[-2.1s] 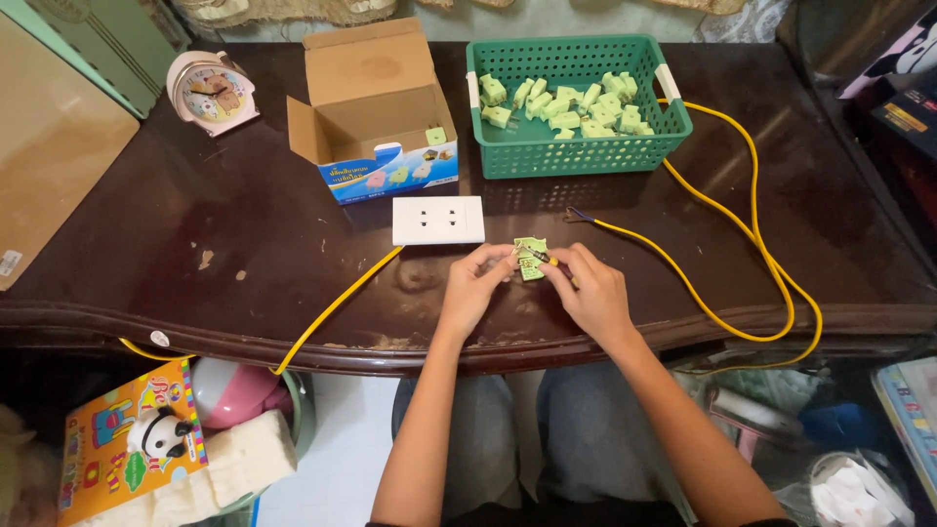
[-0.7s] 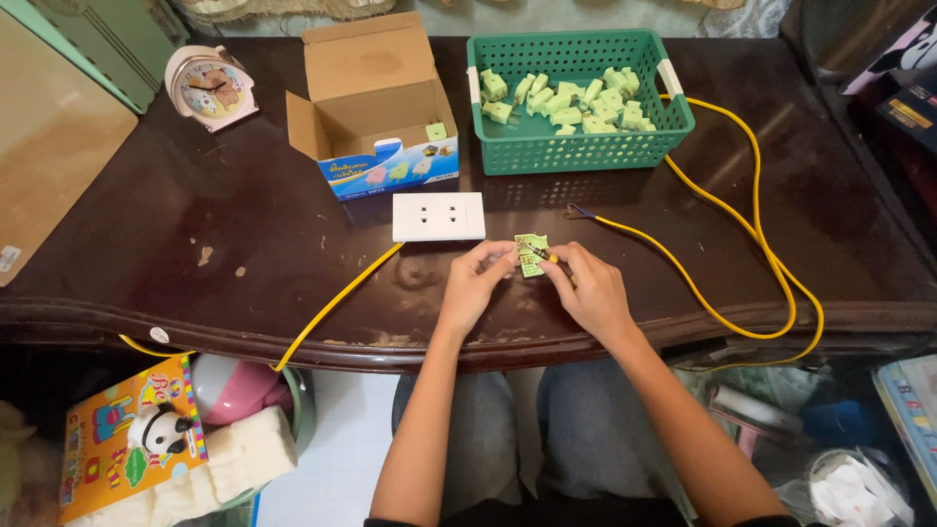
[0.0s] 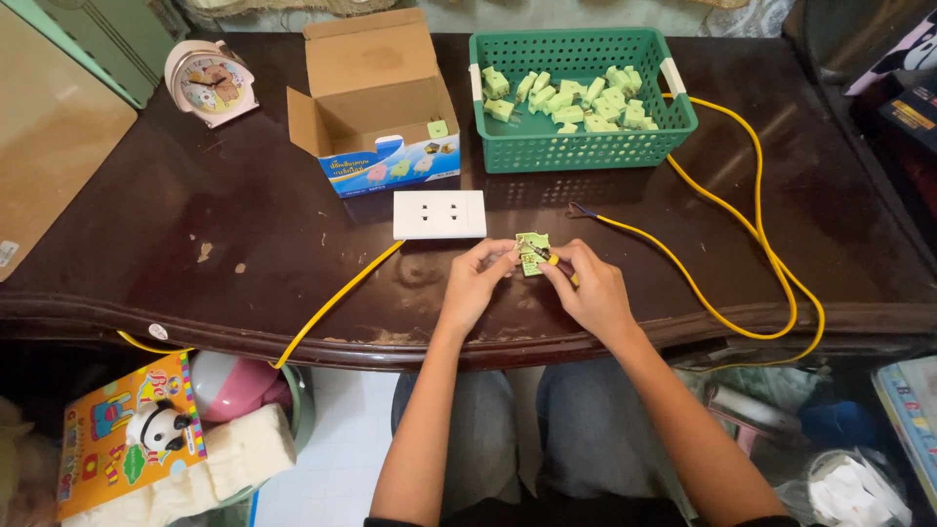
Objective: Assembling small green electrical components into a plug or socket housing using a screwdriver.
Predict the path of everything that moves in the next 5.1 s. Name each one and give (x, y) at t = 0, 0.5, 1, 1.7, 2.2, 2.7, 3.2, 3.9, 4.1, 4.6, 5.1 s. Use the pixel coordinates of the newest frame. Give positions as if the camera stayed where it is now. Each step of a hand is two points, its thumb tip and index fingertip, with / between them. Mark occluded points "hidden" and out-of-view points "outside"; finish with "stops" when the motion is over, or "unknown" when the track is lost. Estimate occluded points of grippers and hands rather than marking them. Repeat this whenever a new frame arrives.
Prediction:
light green two-pin plug: (533, 253) (532, 253) (535, 254) (534, 253) (534, 253) (530, 253) (531, 256) (530, 262) (529, 264) (524, 260) (560, 279)
red and yellow screwdriver: (562, 266) (562, 262) (587, 252) (593, 249) (588, 249) hidden hidden (601, 267) stops
left hand: (517, 254)/(520, 242) (517, 256)/(519, 246) (529, 263)/(527, 251) (515, 273)/(523, 277) (513, 274)/(521, 272) (526, 276)/(522, 277) (520, 272)/(516, 269) (489, 246)/(494, 234) (489, 245)/(495, 236) (500, 249)/(507, 244) (542, 256)/(541, 243)
right hand: (543, 267)/(554, 255) (546, 264)/(552, 259) (560, 247)/(577, 244) (567, 242)/(585, 243) (566, 248)/(588, 246) (539, 243)/(544, 226) (531, 262)/(531, 250) (525, 279)/(523, 258) (520, 280)/(522, 265) (521, 272)/(524, 256) (561, 289)/(567, 267)

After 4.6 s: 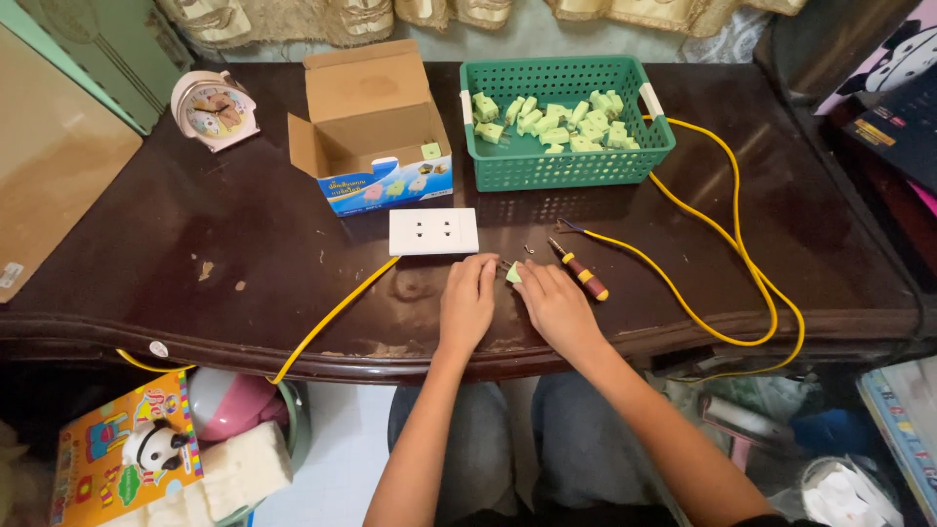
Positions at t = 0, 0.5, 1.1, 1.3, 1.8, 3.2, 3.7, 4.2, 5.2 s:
light green two-pin plug: (515, 274) (550, 292) (550, 282) (545, 276) (510, 261) (473, 239) (474, 242) (485, 248) (473, 243)
red and yellow screwdriver: (580, 271) (580, 271) (580, 271) (580, 271) (580, 271) (580, 271) (580, 271) (580, 271) (513, 267)
small metal screw: (529, 249) (529, 249) (529, 249) (529, 249) (529, 249) hidden hidden hidden (478, 248)
left hand: (492, 263)/(499, 258) (533, 270)/(532, 258) (532, 274)/(524, 268) (522, 277)/(514, 281) (511, 262)/(502, 264) (472, 248)/(470, 236) (471, 249)/(473, 239) (479, 253)/(489, 250) (465, 251)/(471, 240)
right hand: (513, 285)/(515, 270) (552, 300)/(557, 279) (552, 287)/(561, 270) (546, 282)/(555, 267) (519, 261)/(515, 248) (522, 247)/(535, 244) (508, 247)/(513, 245) (491, 250)/(493, 250) (496, 275)/(511, 261)

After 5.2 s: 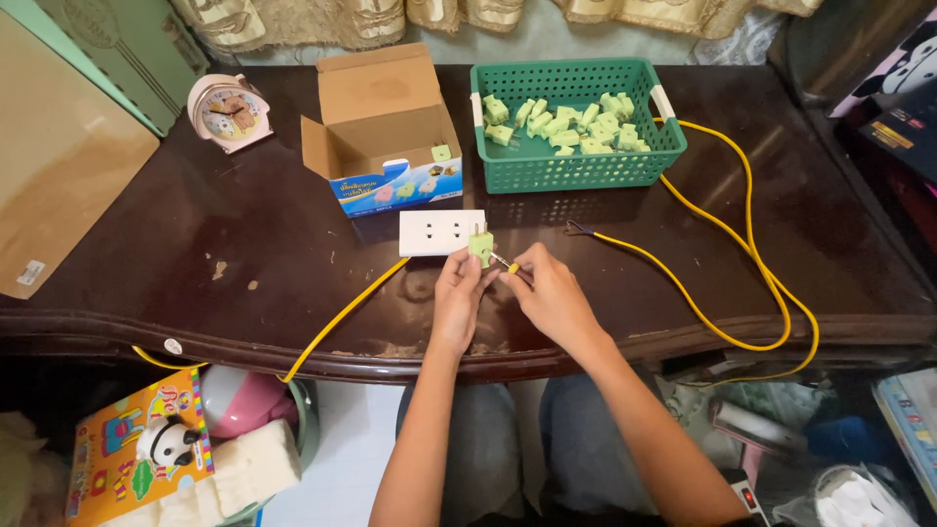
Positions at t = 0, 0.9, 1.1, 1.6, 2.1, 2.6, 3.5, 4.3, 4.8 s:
left hand: (474, 255)/(480, 244) (488, 263)/(487, 253) (487, 264)/(486, 257) (486, 267)/(483, 259) (483, 268)/(480, 260) (487, 270)/(484, 260) (490, 268)/(488, 258) (489, 271)/(489, 258) (493, 268)/(496, 256)

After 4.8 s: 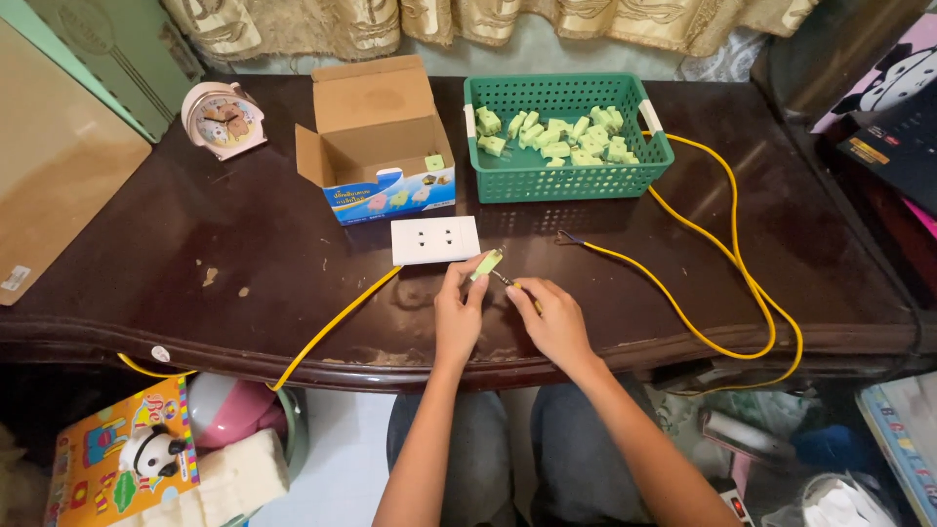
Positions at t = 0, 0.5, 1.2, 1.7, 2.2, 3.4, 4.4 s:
red and yellow screwdriver: (524, 293) (518, 308) (516, 310) (522, 314) (516, 312) stops
right hand: (511, 290)/(513, 286) (502, 285)/(505, 300) (499, 287)/(506, 299) (495, 282)/(498, 299) (509, 273)/(497, 306) (493, 279)/(491, 301) (497, 276)/(484, 301)

